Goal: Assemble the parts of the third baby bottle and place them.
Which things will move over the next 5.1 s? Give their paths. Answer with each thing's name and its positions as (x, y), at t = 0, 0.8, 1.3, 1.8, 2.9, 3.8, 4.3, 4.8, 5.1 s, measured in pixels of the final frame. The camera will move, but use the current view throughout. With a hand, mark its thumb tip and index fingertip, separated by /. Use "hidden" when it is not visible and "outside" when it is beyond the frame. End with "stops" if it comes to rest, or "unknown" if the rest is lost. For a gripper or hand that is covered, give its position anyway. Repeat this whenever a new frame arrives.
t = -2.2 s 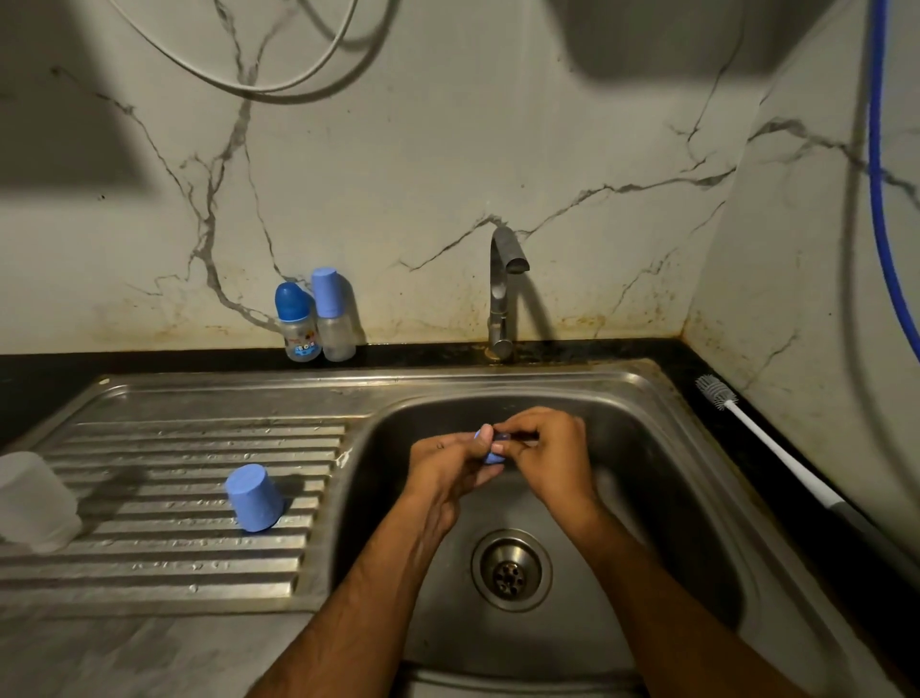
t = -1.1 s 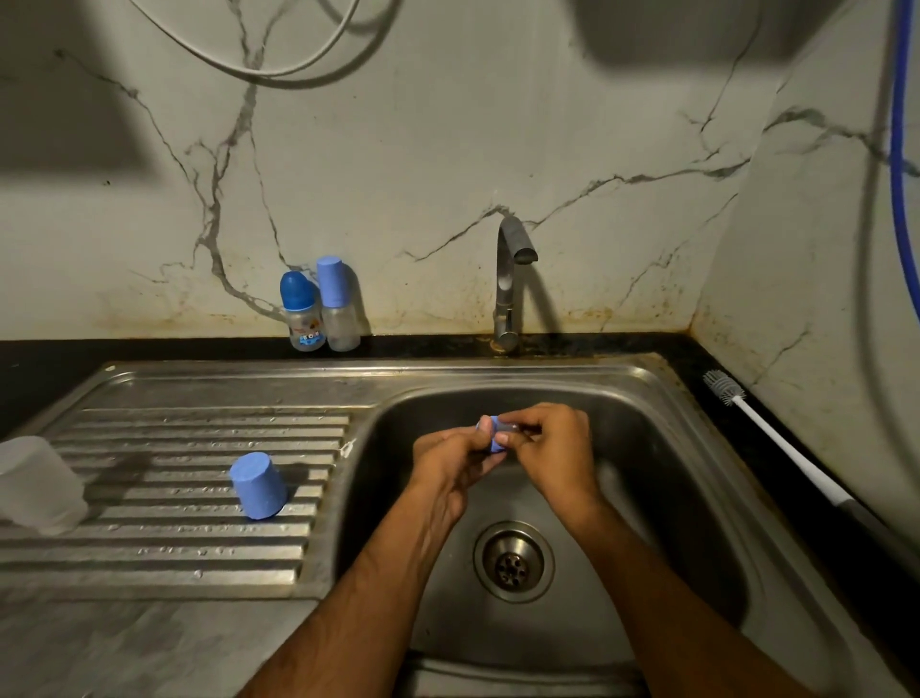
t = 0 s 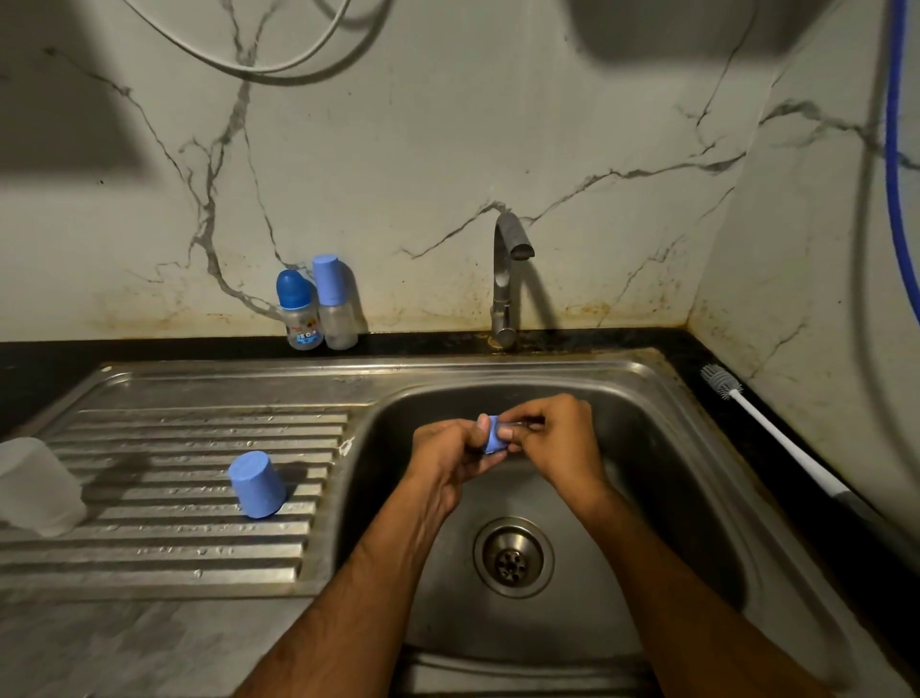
blue screw ring with clear nipple: (496, 433) (492, 446) (497, 442) (399, 399) (133, 452) (555, 374) (659, 397) (573, 408) (507, 404)
clear baby bottle body: (36, 486) (36, 486) (36, 486) (36, 486) (59, 465) (419, 355) (456, 461) (479, 443) (474, 444)
left hand: (490, 429)/(493, 434) (490, 432)/(492, 429) (491, 433)/(493, 436) (358, 361)/(343, 351) (85, 461)/(46, 429) (420, 331)/(387, 328) (488, 462)/(452, 443) (507, 484)/(484, 442) (497, 482)/(478, 442)
right hand: (505, 432)/(501, 418) (502, 447)/(498, 430) (483, 467)/(485, 422) (383, 428)/(388, 377) (115, 482)/(116, 438) (533, 402)/(541, 355) (638, 424)/(646, 381) (564, 436)/(562, 380) (503, 431)/(492, 380)

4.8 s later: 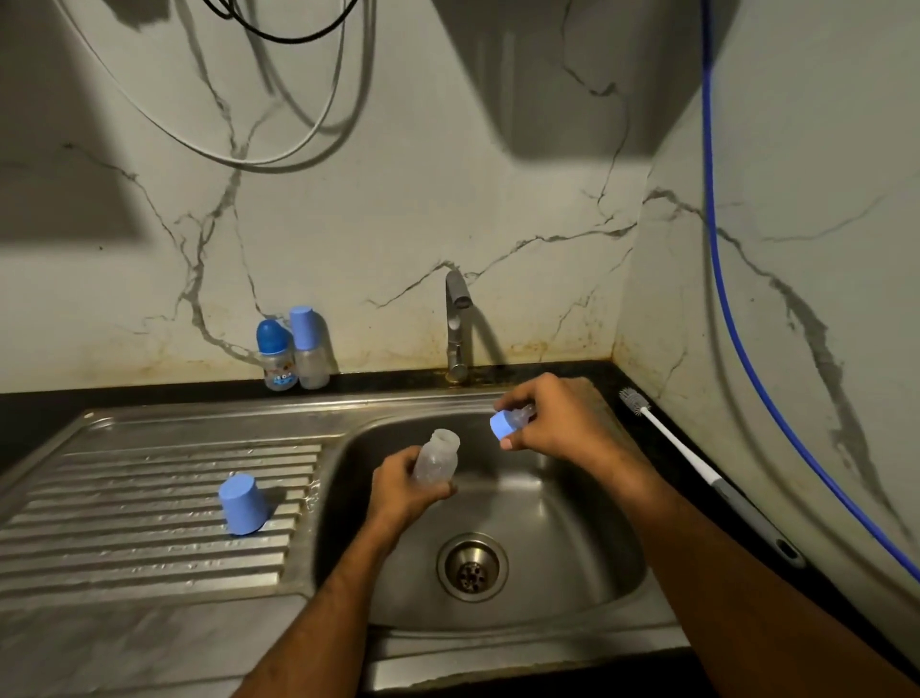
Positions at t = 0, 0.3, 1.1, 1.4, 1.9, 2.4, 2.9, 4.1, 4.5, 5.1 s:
blue screw ring with clear nipple: (506, 422) (455, 423) (430, 438) (431, 439) (425, 425) (427, 426) (432, 428) (437, 428) (440, 420) (410, 408)
clear baby bottle body: (436, 459) (432, 461) (430, 467) (429, 467) (427, 458) (424, 457) (427, 459) (436, 465) (432, 454) (411, 440)
left hand: (459, 491)/(440, 457) (452, 491)/(435, 458) (452, 487)/(436, 453) (448, 485)/(431, 453) (446, 476)/(429, 448) (446, 474)/(429, 448) (449, 476)/(433, 448) (455, 487)/(451, 459) (458, 470)/(444, 448) (437, 451)/(415, 434)
right hand: (499, 444)/(498, 400) (452, 444)/(443, 404) (429, 452)/(427, 427) (426, 445)/(416, 429) (407, 438)/(433, 408) (420, 450)/(428, 398) (422, 456)/(427, 416) (437, 443)/(422, 415) (429, 427)/(436, 406) (434, 452)/(451, 425)

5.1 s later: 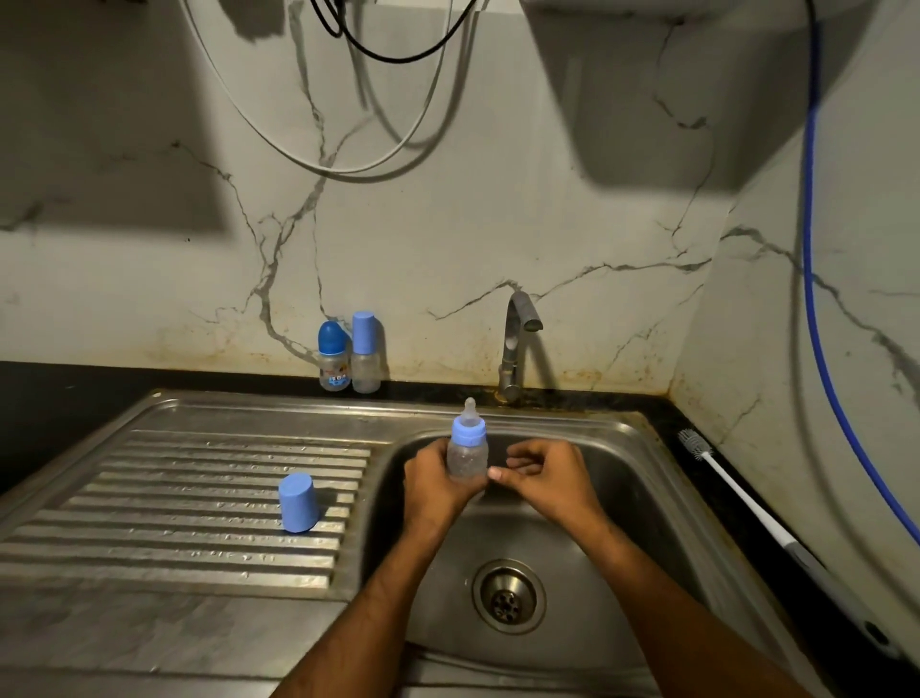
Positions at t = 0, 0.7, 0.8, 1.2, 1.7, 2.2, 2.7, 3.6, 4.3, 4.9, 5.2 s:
blue screw ring with clear nipple: (469, 426) (273, 356) (247, 365) (222, 388) (344, 405) (395, 429) (416, 437) hidden hidden hidden hidden
clear baby bottle body: (467, 459) (273, 390) (248, 399) (224, 422) (344, 438) (394, 461) (408, 467) (409, 470) (412, 467) (408, 462) (411, 459)
light blue bottle cap: (298, 502) (298, 502) (298, 502) (300, 502) (449, 468) (550, 553) (446, 399) (421, 428) (421, 426) stops
left hand: (493, 473)/(471, 453) (305, 402)/(274, 383) (280, 409)/(246, 391) (255, 431)/(224, 416) (375, 447)/(348, 430) (421, 473)/(395, 449) (431, 484)/(411, 454) (434, 479)/(412, 448) stops
right hand: (489, 474)/(507, 448) (333, 497)/(338, 455) (304, 505)/(313, 454) (281, 505)/(288, 477) (460, 468)/(455, 446) (550, 537)/(560, 535) (456, 404)/(437, 369) (402, 419)/(428, 402) (394, 401)/(449, 403) (418, 421)/(421, 391) (394, 393)/(447, 406)

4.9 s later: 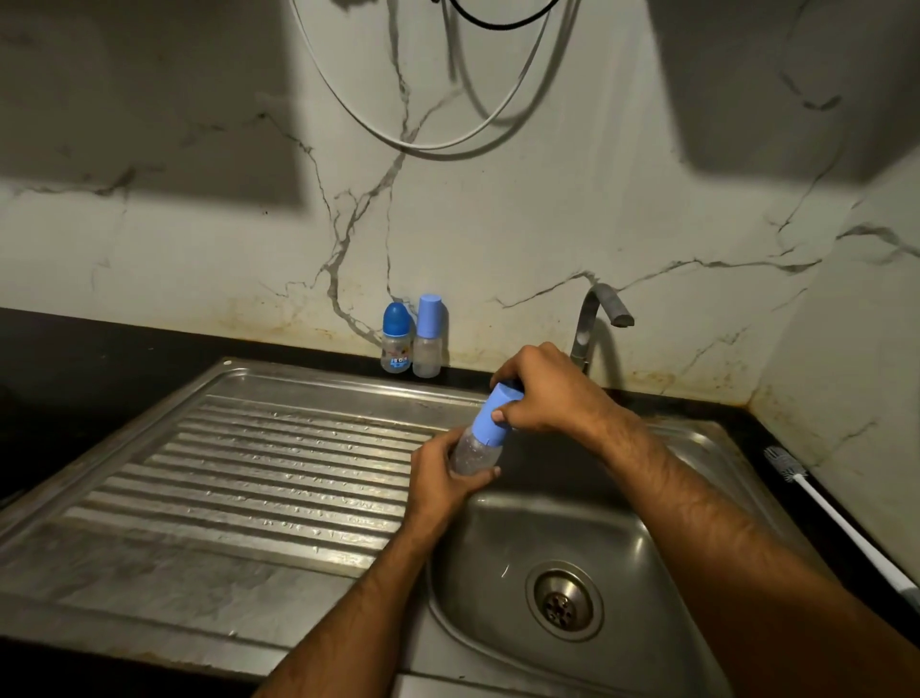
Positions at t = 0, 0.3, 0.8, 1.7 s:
clear baby bottle body: (476, 453) (478, 451) (470, 440) (467, 361)
light blue bottle cap: (496, 414) (499, 410) (481, 391) (477, 322)
left hand: (499, 470)/(475, 433) (501, 468)/(480, 434) (491, 455)/(473, 423) (432, 375)/(410, 347)
right hand: (496, 412)/(497, 382) (473, 381)/(526, 400) (467, 462)/(479, 418) (457, 360)/(472, 349)

